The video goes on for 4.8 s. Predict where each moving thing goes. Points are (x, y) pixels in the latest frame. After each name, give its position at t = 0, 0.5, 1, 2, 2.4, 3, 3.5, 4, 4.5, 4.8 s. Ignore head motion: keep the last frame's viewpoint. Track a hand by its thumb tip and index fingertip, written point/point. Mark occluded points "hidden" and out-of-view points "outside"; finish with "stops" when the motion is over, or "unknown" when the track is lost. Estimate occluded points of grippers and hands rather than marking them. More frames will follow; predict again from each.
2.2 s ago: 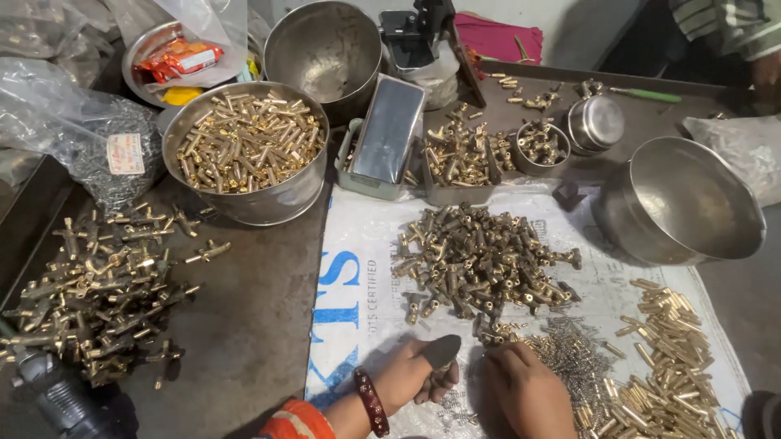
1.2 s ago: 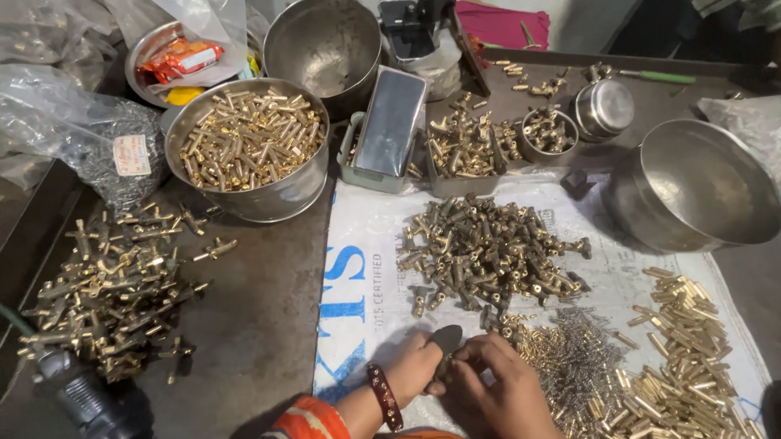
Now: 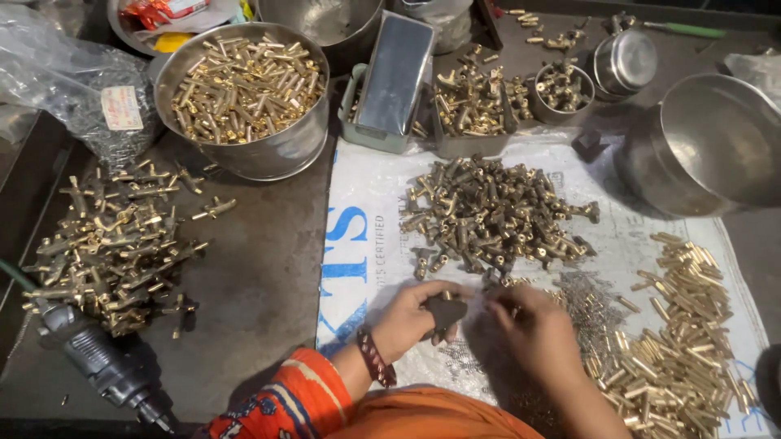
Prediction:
brass T-shaped fitting: (447, 301) (458, 302) (460, 329) (456, 322) (458, 325) (440, 343) (434, 328) (431, 319) (426, 331) (429, 332)
left hand: (456, 310)/(470, 295) (453, 332)/(475, 289) (459, 345)/(472, 322) (456, 342)/(479, 331) (451, 344)/(470, 324) (460, 318)/(461, 342) (441, 301)/(449, 328) (435, 281)/(446, 321) (437, 286)/(450, 306) (444, 295)/(447, 322)
right hand: (493, 305)/(495, 291) (500, 318)/(499, 302) (479, 333)/(482, 317) (617, 298)/(619, 286) (482, 322)/(470, 303) (472, 334)/(476, 291) (513, 284)/(517, 273) (515, 282)/(518, 274) (455, 327)/(451, 314) (457, 331)/(456, 318)

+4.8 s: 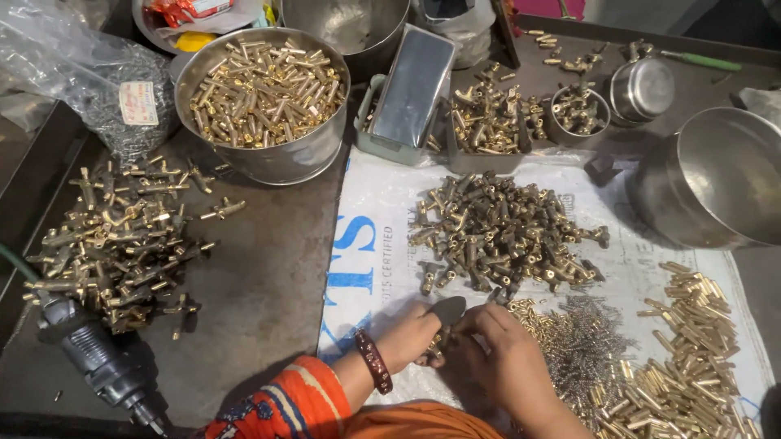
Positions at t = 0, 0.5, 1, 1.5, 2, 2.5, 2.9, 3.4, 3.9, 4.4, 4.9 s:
brass T-shaped fitting: (437, 343) (429, 341) (412, 316) hidden hidden hidden hidden hidden hidden hidden hidden
brass T-shaped fitting: (500, 294) (503, 297) (407, 270) (452, 321) (457, 338) (458, 331) (459, 327) (464, 328) (457, 337) (438, 353) (435, 336)
left hand: (454, 306)/(456, 333) (448, 309)/(459, 323) (419, 278)/(431, 273) (466, 334)/(477, 313) (472, 357)/(478, 353) (466, 349)/(478, 336) (470, 343)/(480, 340) (472, 343)/(482, 335) (464, 356)/(480, 344) (467, 324)/(466, 348) (451, 293)/(460, 324)
right hand: (466, 343)/(466, 331) (516, 314)/(520, 300) (430, 371)/(420, 351) (484, 338)/(485, 320) (475, 342)/(484, 333) (491, 345)/(485, 337) (665, 324)/(665, 310) (509, 337)/(497, 318) (484, 332)/(483, 322) (548, 304)/(547, 292) (501, 323)/(495, 309)

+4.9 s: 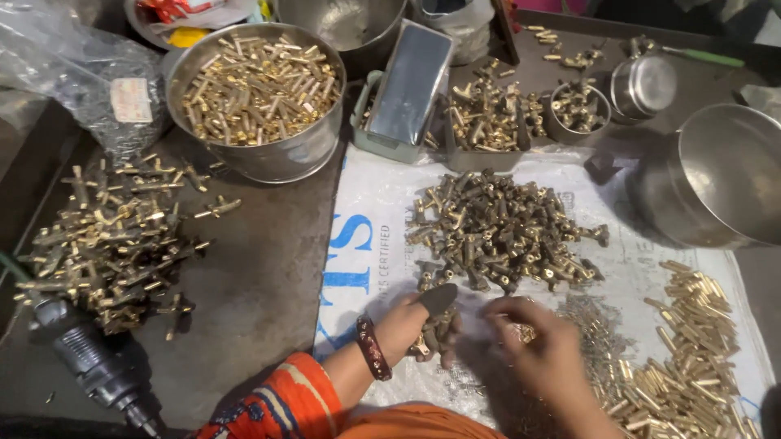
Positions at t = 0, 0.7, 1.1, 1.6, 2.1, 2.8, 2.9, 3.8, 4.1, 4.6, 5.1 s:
brass T-shaped fitting: (427, 276) (427, 276) (427, 276) (412, 262) (425, 299) (468, 385) (482, 433) (502, 392) (486, 381) (457, 381) (442, 359)
left hand: (445, 293)/(455, 324) (449, 310)/(458, 327) (251, 247)/(222, 214) (399, 275)/(399, 263) (426, 319)/(432, 301) (464, 397)/(481, 380) (469, 438)/(501, 424) (481, 408)/(502, 383) (464, 401)/(489, 381) (477, 368)/(481, 382) (456, 327)/(462, 358)
right hand: (496, 323)/(490, 310) (462, 347)/(465, 336) (519, 334)/(517, 324) (475, 352)/(476, 340) (452, 314)/(452, 299) (618, 294)/(624, 273) (657, 296)/(666, 282) (533, 384)/(526, 366) (510, 380)/(507, 366) (540, 324)/(535, 310) (518, 318)/(522, 309)

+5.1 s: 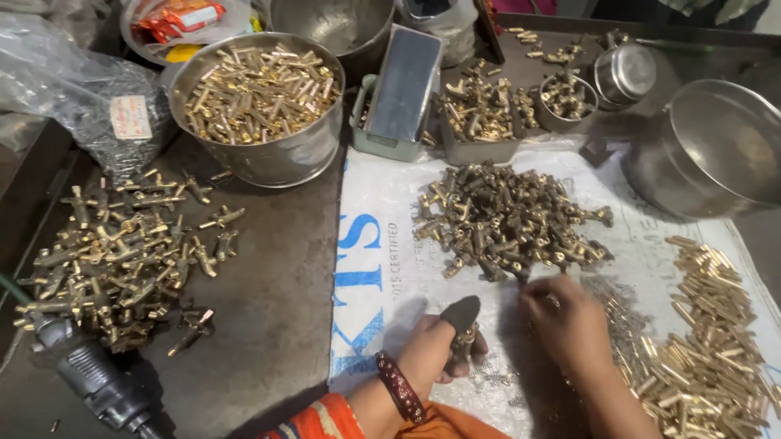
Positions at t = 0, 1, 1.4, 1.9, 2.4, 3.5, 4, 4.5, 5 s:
brass T-shaped fitting: hidden (531, 275) (493, 310) (459, 325) (477, 342) (467, 334) (482, 349) (462, 360) (458, 356)
left hand: (472, 312)/(481, 344) (480, 328)/(480, 354) (469, 349)/(469, 313) (464, 343)/(468, 322) (477, 365)/(490, 344) (470, 358)/(491, 343) (476, 372)/(495, 353) (475, 335)/(484, 349) (460, 318)/(476, 348)
right hand: (529, 300)/(532, 291) (521, 282)/(533, 268) (515, 317)/(518, 301) (507, 332)/(503, 322) (497, 342)/(496, 325) (614, 302)/(607, 287) (510, 341)/(498, 335) (538, 325)/(532, 311) (511, 334)/(510, 324)

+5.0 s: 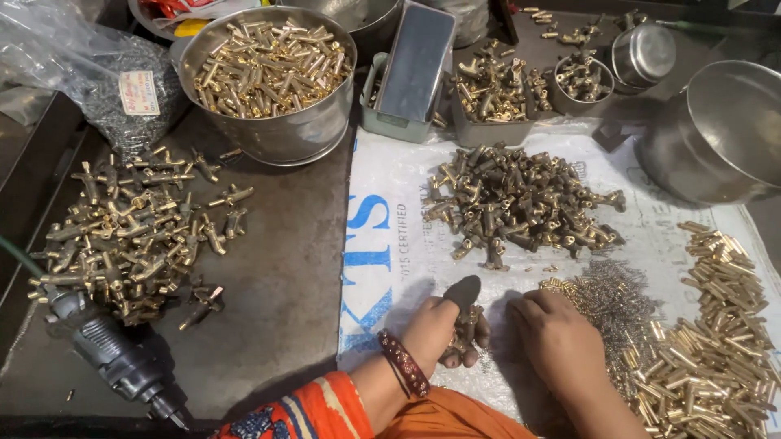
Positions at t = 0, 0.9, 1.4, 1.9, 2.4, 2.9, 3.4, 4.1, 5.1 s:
brass T-shaped fitting: (494, 256) (493, 258) (474, 308) (473, 318) (474, 317) (471, 316) (479, 315) (478, 313) (472, 313)
left hand: (466, 297)/(482, 326) (484, 311)/(488, 334) (478, 326)/(472, 291) (477, 333)/(487, 317) (482, 334)/(492, 321) (480, 330)/(489, 319) (481, 332)/(489, 319) (482, 335)/(499, 320) (478, 327)/(492, 315)
right hand: (517, 314)/(516, 304) (511, 270)/(505, 260) (506, 299)/(499, 272) (590, 255)/(590, 246) (557, 293)/(558, 275) (546, 303)/(539, 287) (535, 312)/(525, 298) (572, 300)/(565, 292) (586, 310)/(584, 293)

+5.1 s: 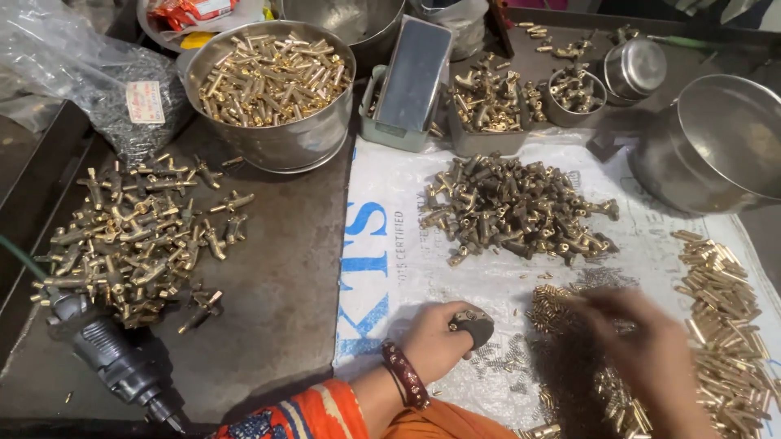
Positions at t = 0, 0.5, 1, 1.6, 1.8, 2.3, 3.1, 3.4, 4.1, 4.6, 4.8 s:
brass T-shaped fitting: (469, 317) (481, 325) (471, 323) (473, 323) (471, 323) (475, 324) (479, 330) (481, 335) stops
left hand: (475, 333)/(489, 321) (476, 346)/(494, 330) (476, 339)/(484, 325) (477, 339)/(483, 321) (476, 339)/(482, 325) (480, 339)/(487, 323) (478, 348)/(489, 330) (486, 354)/(495, 333) stops
right hand: (582, 319)/(581, 302) (519, 338)/(515, 321) (515, 346)/(511, 331) (511, 350)/(506, 329) (527, 339)/(520, 318) (511, 351)/(502, 323) (520, 327)/(514, 310) (509, 330)/(502, 315) stops

